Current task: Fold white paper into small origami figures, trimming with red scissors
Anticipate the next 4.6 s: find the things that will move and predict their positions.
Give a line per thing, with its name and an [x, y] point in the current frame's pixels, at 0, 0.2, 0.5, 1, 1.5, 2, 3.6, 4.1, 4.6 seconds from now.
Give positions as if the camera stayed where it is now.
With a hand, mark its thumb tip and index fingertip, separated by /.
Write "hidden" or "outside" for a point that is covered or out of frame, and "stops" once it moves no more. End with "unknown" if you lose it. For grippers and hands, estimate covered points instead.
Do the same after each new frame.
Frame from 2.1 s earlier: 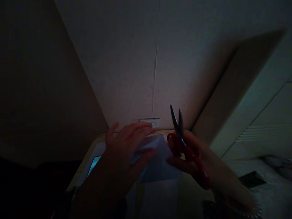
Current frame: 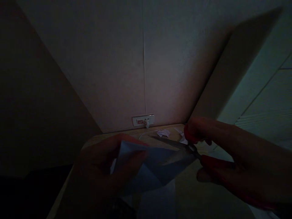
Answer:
creased white paper square: [151, 167] [152, 166] [153, 165] [153, 165] [153, 167] [153, 168] [154, 176] [154, 182] [153, 187]
red-handled scissors: [198, 156] [200, 157] [201, 157] [200, 156] [200, 156] [201, 157] [201, 158] [197, 162] [197, 162]
left hand: [146, 148]/[145, 150] [148, 150]/[150, 155] [148, 149]/[151, 154] [149, 150]/[156, 153] [148, 150]/[150, 153] [149, 154]/[148, 152] [148, 161]/[153, 161] [155, 160]/[159, 158] [143, 155]/[153, 156]
right hand: [199, 166]/[200, 144] [203, 163]/[203, 144] [197, 167]/[184, 151] [199, 163]/[190, 153] [195, 165]/[198, 157] [193, 167]/[198, 159] [194, 178]/[194, 158] [187, 180]/[193, 167] [189, 189]/[194, 170]

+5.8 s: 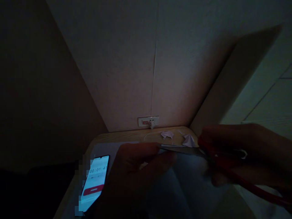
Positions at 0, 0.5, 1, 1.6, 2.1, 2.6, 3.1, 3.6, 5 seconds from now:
creased white paper square: [179, 179] [169, 181] [150, 175] [147, 136] [146, 129] [141, 134] [146, 140] [151, 132] [147, 123]
red-handled scissors: [211, 157] [193, 149] [183, 154] [168, 163] stops
left hand: [178, 151]/[180, 168] [163, 148]/[159, 165] [154, 147]/[155, 137] [128, 132]/[122, 121] [136, 143]/[131, 123] [140, 140]/[139, 136] [147, 142]/[146, 136] [151, 151]/[151, 131] [139, 126]/[133, 121]
right hand: [200, 175]/[213, 167] [187, 156]/[191, 157] [164, 159]/[162, 164] [160, 128]/[164, 138] [164, 126]/[165, 132] [161, 132]/[164, 135] [157, 134]/[160, 107] [165, 126]/[172, 126] [164, 126]/[165, 129]

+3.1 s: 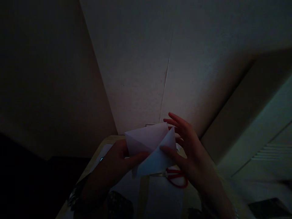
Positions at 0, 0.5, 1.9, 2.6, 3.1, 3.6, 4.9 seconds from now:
creased white paper square: [151, 149] [156, 142] [154, 133] [159, 132] [140, 126] [146, 123] [161, 170]
left hand: [152, 151]/[152, 145] [154, 161]/[156, 141] [146, 134]/[141, 129] [156, 136]/[153, 137] [133, 129]/[139, 133] unknown
right hand: [162, 144]/[167, 120] [171, 138]/[176, 140] [169, 138]/[170, 141] [163, 138]/[166, 142] [139, 151]/[142, 121] [136, 157]/[147, 121] [166, 142]/[169, 151]

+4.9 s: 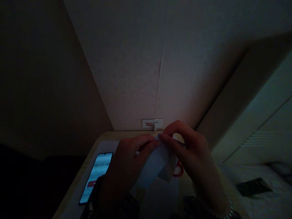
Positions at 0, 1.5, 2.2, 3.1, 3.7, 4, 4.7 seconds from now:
creased white paper square: [156, 161] [171, 142] [157, 138] [156, 146] [157, 144] [155, 144] [152, 116]
left hand: [159, 139]/[164, 151] [161, 146]/[163, 139] [146, 130]/[140, 126] [155, 140]/[144, 116] [142, 134]/[144, 124] [150, 140]/[145, 120] unknown
right hand: [160, 134]/[164, 142] [189, 122]/[191, 129] [179, 127]/[181, 134] [173, 143]/[179, 151] [173, 144]/[180, 151] [171, 143]/[177, 151] [163, 130]/[167, 136]

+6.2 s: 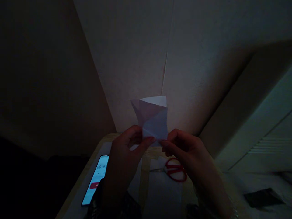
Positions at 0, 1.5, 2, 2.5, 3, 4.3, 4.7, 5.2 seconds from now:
creased white paper square: [152, 120] [142, 137] [141, 138] [139, 139] [146, 150] [164, 125] [164, 124] [162, 131]
left hand: [154, 136]/[152, 136] [134, 127]/[130, 130] [129, 125]/[127, 127] [122, 122]/[128, 125] [142, 131]/[144, 131] [170, 142]/[168, 128] [158, 139]/[155, 128] [158, 139]/[147, 120]
right hand: [157, 141]/[166, 148] [156, 152]/[168, 163] [156, 152]/[167, 163] [155, 151]/[166, 164] [152, 154]/[153, 156] [171, 134]/[165, 126] [169, 138]/[159, 132] [177, 132]/[181, 125]

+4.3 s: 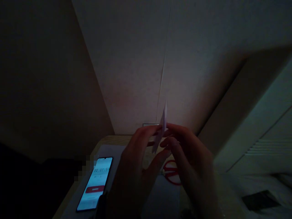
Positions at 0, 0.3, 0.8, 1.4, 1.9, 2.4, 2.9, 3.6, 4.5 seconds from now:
creased white paper square: [161, 128] [160, 127] [159, 134] [157, 133] [159, 145] [167, 157] [165, 163] [159, 153] [154, 167]
left hand: [166, 146]/[164, 131] [155, 142]/[151, 131] [155, 142]/[144, 123] [144, 131]/[141, 131] [143, 140]/[135, 152] [147, 144]/[152, 146] [159, 156]/[156, 145] [158, 149]/[164, 147] [154, 142]/[152, 156]
right hand: [168, 137]/[162, 129] [165, 141]/[155, 135] [174, 135]/[177, 128] [169, 138]/[169, 137] [174, 139]/[178, 143] [183, 141]/[182, 144] [187, 144]/[176, 154] [170, 140]/[167, 140] [164, 146]/[167, 151]

